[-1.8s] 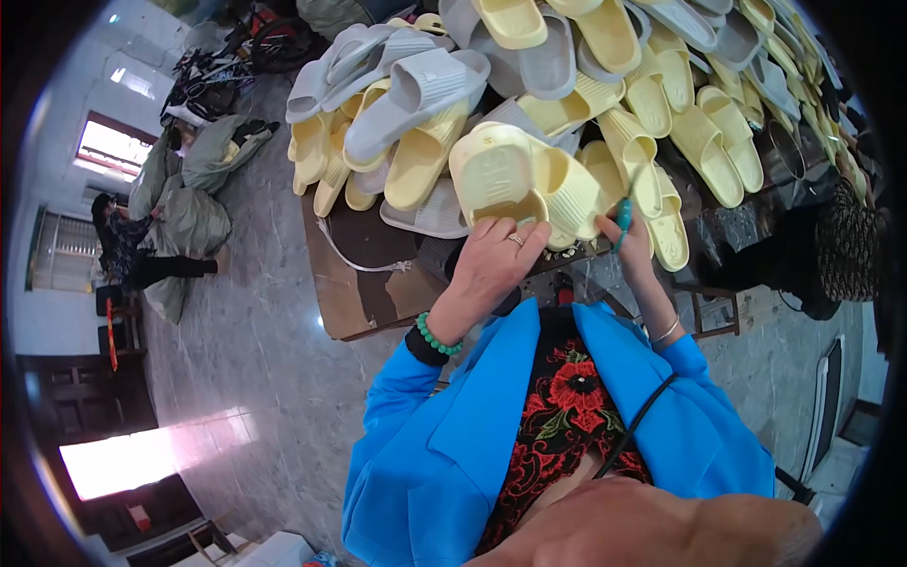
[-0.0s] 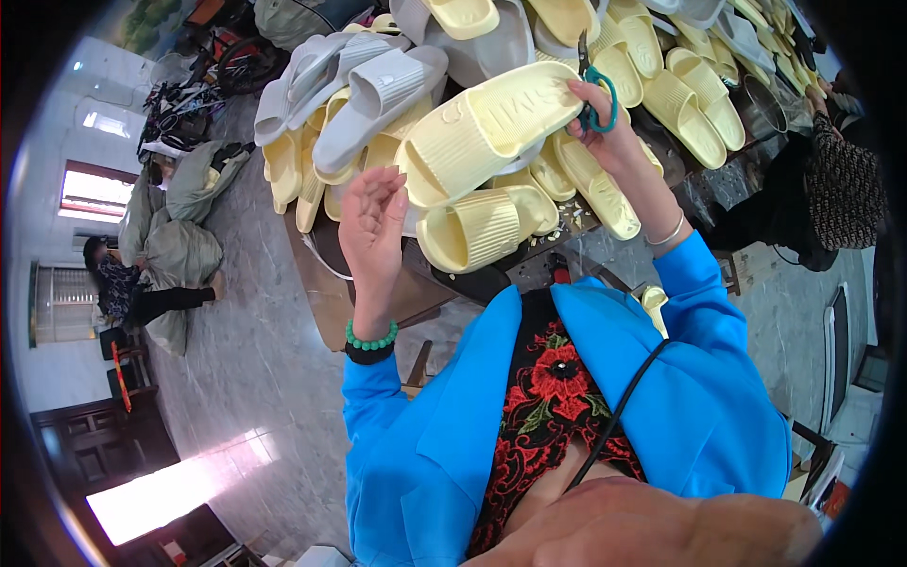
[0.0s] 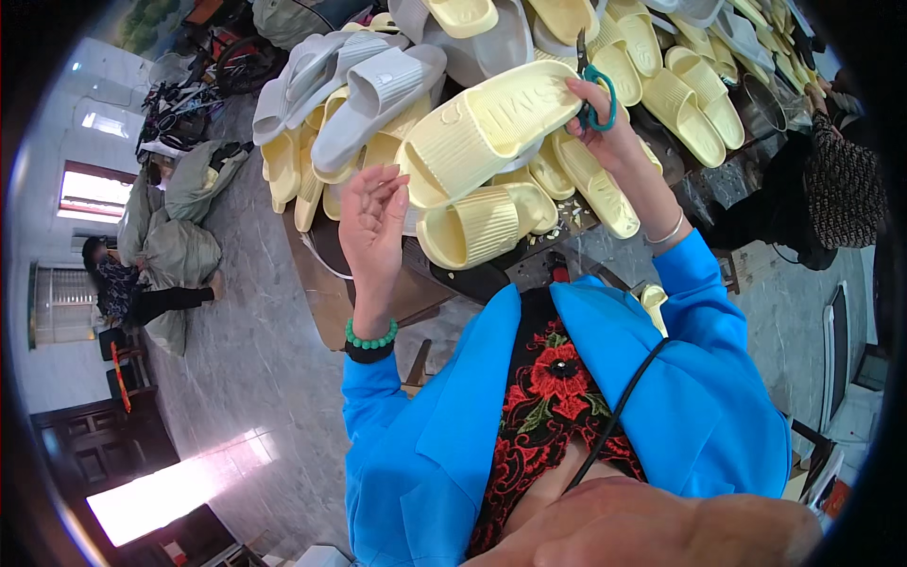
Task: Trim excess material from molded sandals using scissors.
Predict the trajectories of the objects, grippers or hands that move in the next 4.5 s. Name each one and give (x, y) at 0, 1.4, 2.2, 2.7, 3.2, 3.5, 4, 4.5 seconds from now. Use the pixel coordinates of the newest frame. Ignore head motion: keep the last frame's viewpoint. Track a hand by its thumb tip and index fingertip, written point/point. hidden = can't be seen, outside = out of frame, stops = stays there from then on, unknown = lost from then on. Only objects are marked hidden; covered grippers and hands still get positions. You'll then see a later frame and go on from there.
teal-handled scissors: (590, 85) (539, 167) (547, 234) (533, 240) stops
yellow slide sandal: (489, 130) (506, 161) (467, 180) (490, 179) (486, 177) (483, 176) (473, 175) (487, 174)
left hand: (402, 193)/(387, 168) (492, 218)/(483, 190) (458, 241)/(436, 206) (471, 249)/(458, 212) unknown
right hand: (574, 81)/(569, 93) (516, 200)/(520, 182) (556, 263)/(581, 228) (542, 276)/(567, 237) (534, 275)/(562, 232) (533, 264)/(562, 235) (540, 268)/(562, 231) (541, 275)/(567, 236)

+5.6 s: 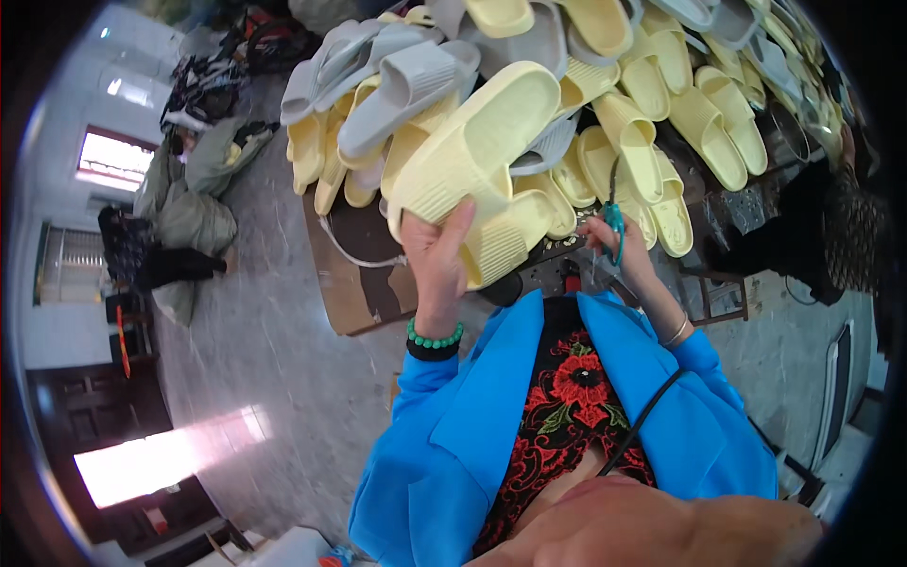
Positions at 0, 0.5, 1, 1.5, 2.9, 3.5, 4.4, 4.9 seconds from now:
teal-handled scissors: (612, 213) (590, 212) (609, 179) (637, 152) (686, 170) (688, 171) (729, 307) (739, 300)
yellow slide sandal: (472, 149) (467, 126) (478, 125) (532, 115) (536, 107) (581, 129) (758, 224) (767, 226)
yellow slide sandal: (507, 238) (544, 199) (581, 165) (606, 174) (658, 153) (664, 173) (744, 269) (754, 260)
left hand: (464, 203)/(443, 167) (418, 181)/(438, 158) (447, 173)/(468, 152) (492, 158)/(524, 138) (511, 160)/(535, 146) (550, 162)/(572, 159) (738, 202)/(721, 211) (750, 228)/(745, 201)
right hand: (591, 222)/(591, 224) (568, 227)/(565, 221) (590, 208)/(574, 174) (641, 159)/(606, 157) (652, 176)/(639, 142) (661, 176)/(645, 140) (738, 282)/(734, 259) (747, 278)/(743, 258)

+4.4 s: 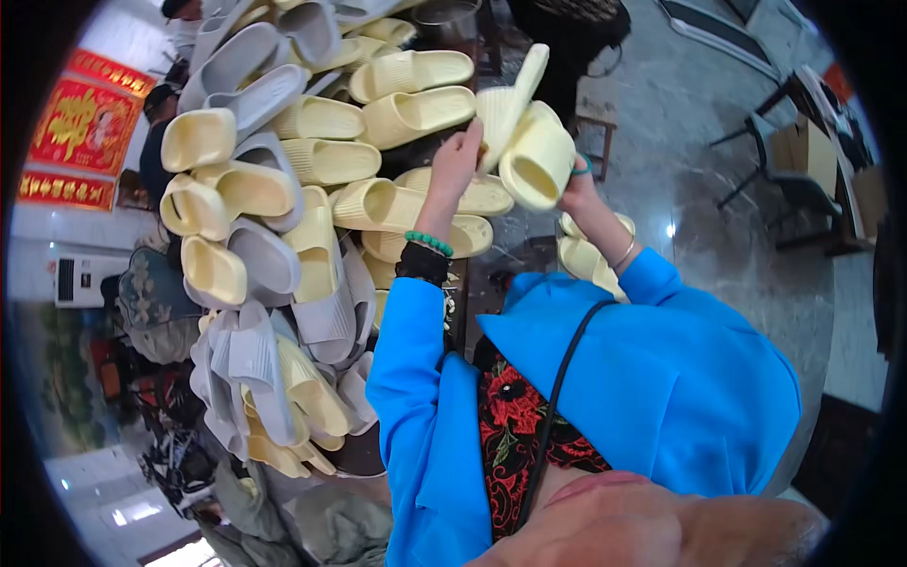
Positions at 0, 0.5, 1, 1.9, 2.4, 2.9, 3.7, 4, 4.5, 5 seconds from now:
teal-handled scissors: (581, 169) (580, 152) (571, 155) (534, 33) (519, 34) hidden hidden (463, 244) (431, 318) (451, 368)
yellow slide sandal: (507, 108) (512, 98) (502, 107) (462, 50) (452, 52) (464, 52) hidden hidden hidden hidden
yellow slide sandal: (539, 156) (535, 143) (529, 141) (492, 74) (491, 73) (510, 69) hidden hidden hidden hidden
left hand: (475, 126)/(481, 145) (503, 126)/(482, 111) (506, 162)/(472, 126) (464, 85)/(435, 67) (477, 80)/(457, 59) (490, 65)/(469, 55) (350, 252)/(312, 251) (438, 540)/(439, 562) (466, 533)/(462, 552) (496, 452)/(503, 463)
right hand: (561, 149)/(538, 143) (561, 135)/(542, 130) (555, 137)/(533, 131) (545, 42)/(552, 33) (546, 39)/(535, 24) (648, 137)/(654, 132) (522, 204)/(525, 195) (466, 262)/(469, 255) (447, 334)/(442, 325) (465, 379)/(455, 367)

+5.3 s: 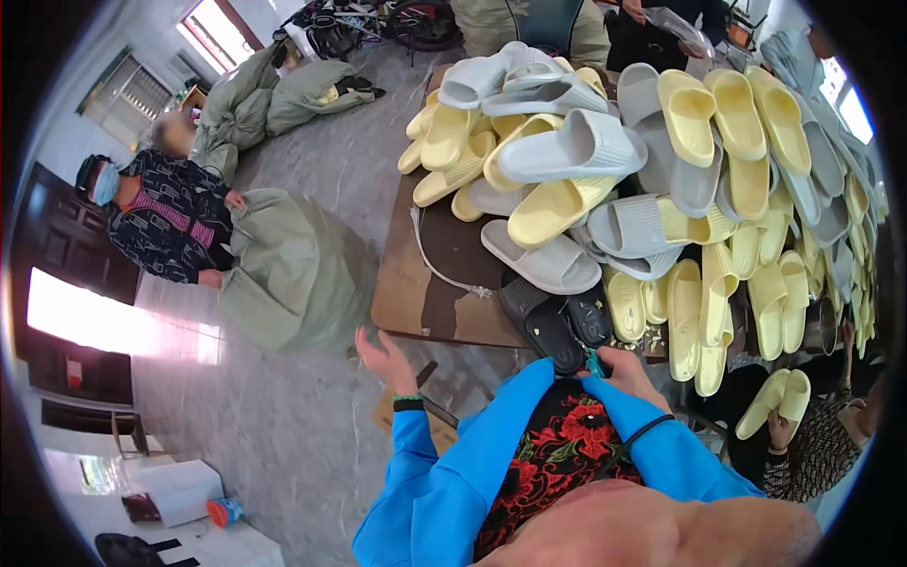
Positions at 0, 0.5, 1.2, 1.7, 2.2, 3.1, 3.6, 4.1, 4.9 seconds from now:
teal-handled scissors: (592, 361) (609, 364) (611, 376) (608, 220) (680, 306) (615, 359) (621, 355) (621, 365) (625, 373)
left hand: (383, 337)/(364, 333) (353, 283)/(336, 280) (495, 303)/(485, 284) (492, 278)/(485, 264) (478, 284)/(474, 271) (485, 289)/(481, 278) stops
right hand: (583, 379)/(589, 365) (595, 378)/(603, 373) (599, 391)/(608, 387) (603, 204)/(593, 216) (663, 313)/(652, 314) (613, 370)/(614, 365) (620, 365)/(623, 365) (622, 381)/(633, 371) (627, 383)/(633, 375)

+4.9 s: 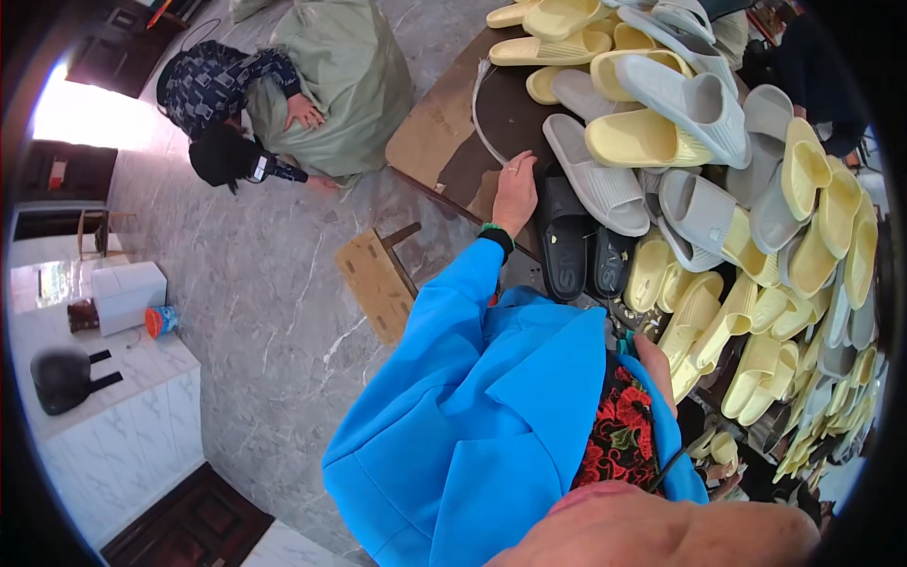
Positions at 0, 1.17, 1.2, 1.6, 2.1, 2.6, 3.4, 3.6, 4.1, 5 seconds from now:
teal-handled scissors: (624, 342) (645, 348) (646, 348) (655, 350) (654, 352) (708, 271) (649, 282) (652, 278) (589, 263) (564, 253)
gray slide sandal: outside outside outside (641, 1) (665, 15) outside (461, 108) (463, 93) (460, 112) (467, 115)
gray slide sandal: (671, 12) (671, 12) (671, 12) (671, 12) (679, 40) (682, 20) (457, 201) (477, 172) (467, 171) (488, 164)
left hand: (528, 174)/(532, 159) outside outside (695, 33)/outside (706, 19)/outside unknown
right hand: (621, 353)/(629, 349) (632, 358)/(639, 357) (633, 358)/(639, 357) (644, 360)/(653, 359) (642, 362)/(654, 362) (692, 276)/(701, 275) (631, 289)/(638, 283) (633, 284)/(639, 279) (580, 276)/(593, 268) (562, 272)/(576, 266)

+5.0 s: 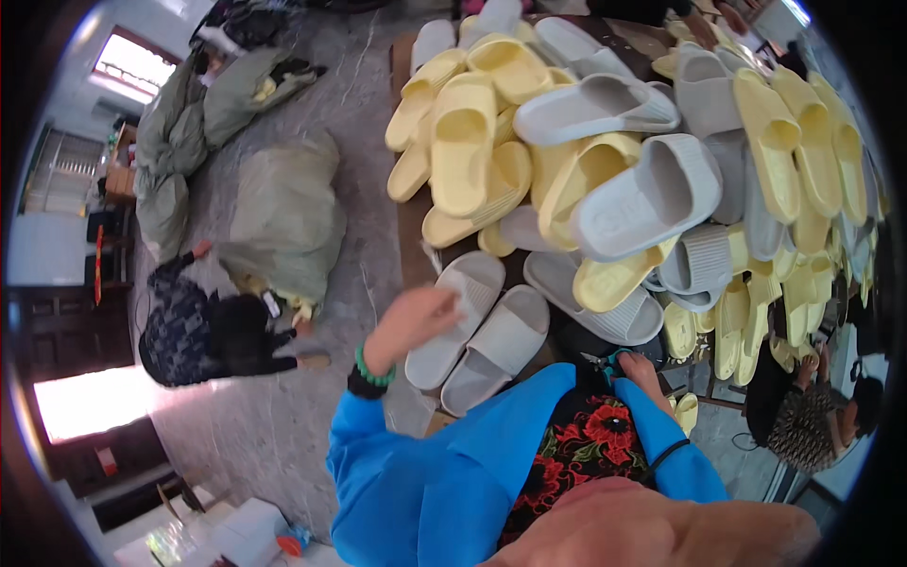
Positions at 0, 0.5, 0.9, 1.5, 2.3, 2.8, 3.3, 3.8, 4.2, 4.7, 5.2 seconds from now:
yellow slide sandal: (422, 96) (422, 96) (422, 96) (454, 73) (452, 33) (361, 21) (456, 337) (518, 353) (556, 333) stops
yellow slide sandal: (512, 75) (512, 75) (512, 75) (517, 68) (483, 39) (446, 35) (430, 230) (490, 292) stops
small gray slide sandal: (493, 20) (493, 20) (493, 20) (493, 20) (493, 20) (493, 20) (493, 20) (493, 20) (493, 20) (484, 33) (469, 37)
small gray slide sandal: (431, 43) (431, 43) (431, 43) (431, 43) (431, 43) (431, 43) (431, 43) (431, 43) (431, 43) (437, 48) (428, 73)
left hand: (465, 317)/(454, 300) (465, 124)/(463, 92) (456, 96)/(460, 89) (490, 79)/(485, 58) (442, 28)/(454, 20) (360, 45)/(364, 20) (426, 328)/(438, 304) (481, 360)/(496, 351) (451, 37)/(438, 10) (479, 43)/(466, 39) (462, 46)/(446, 45)

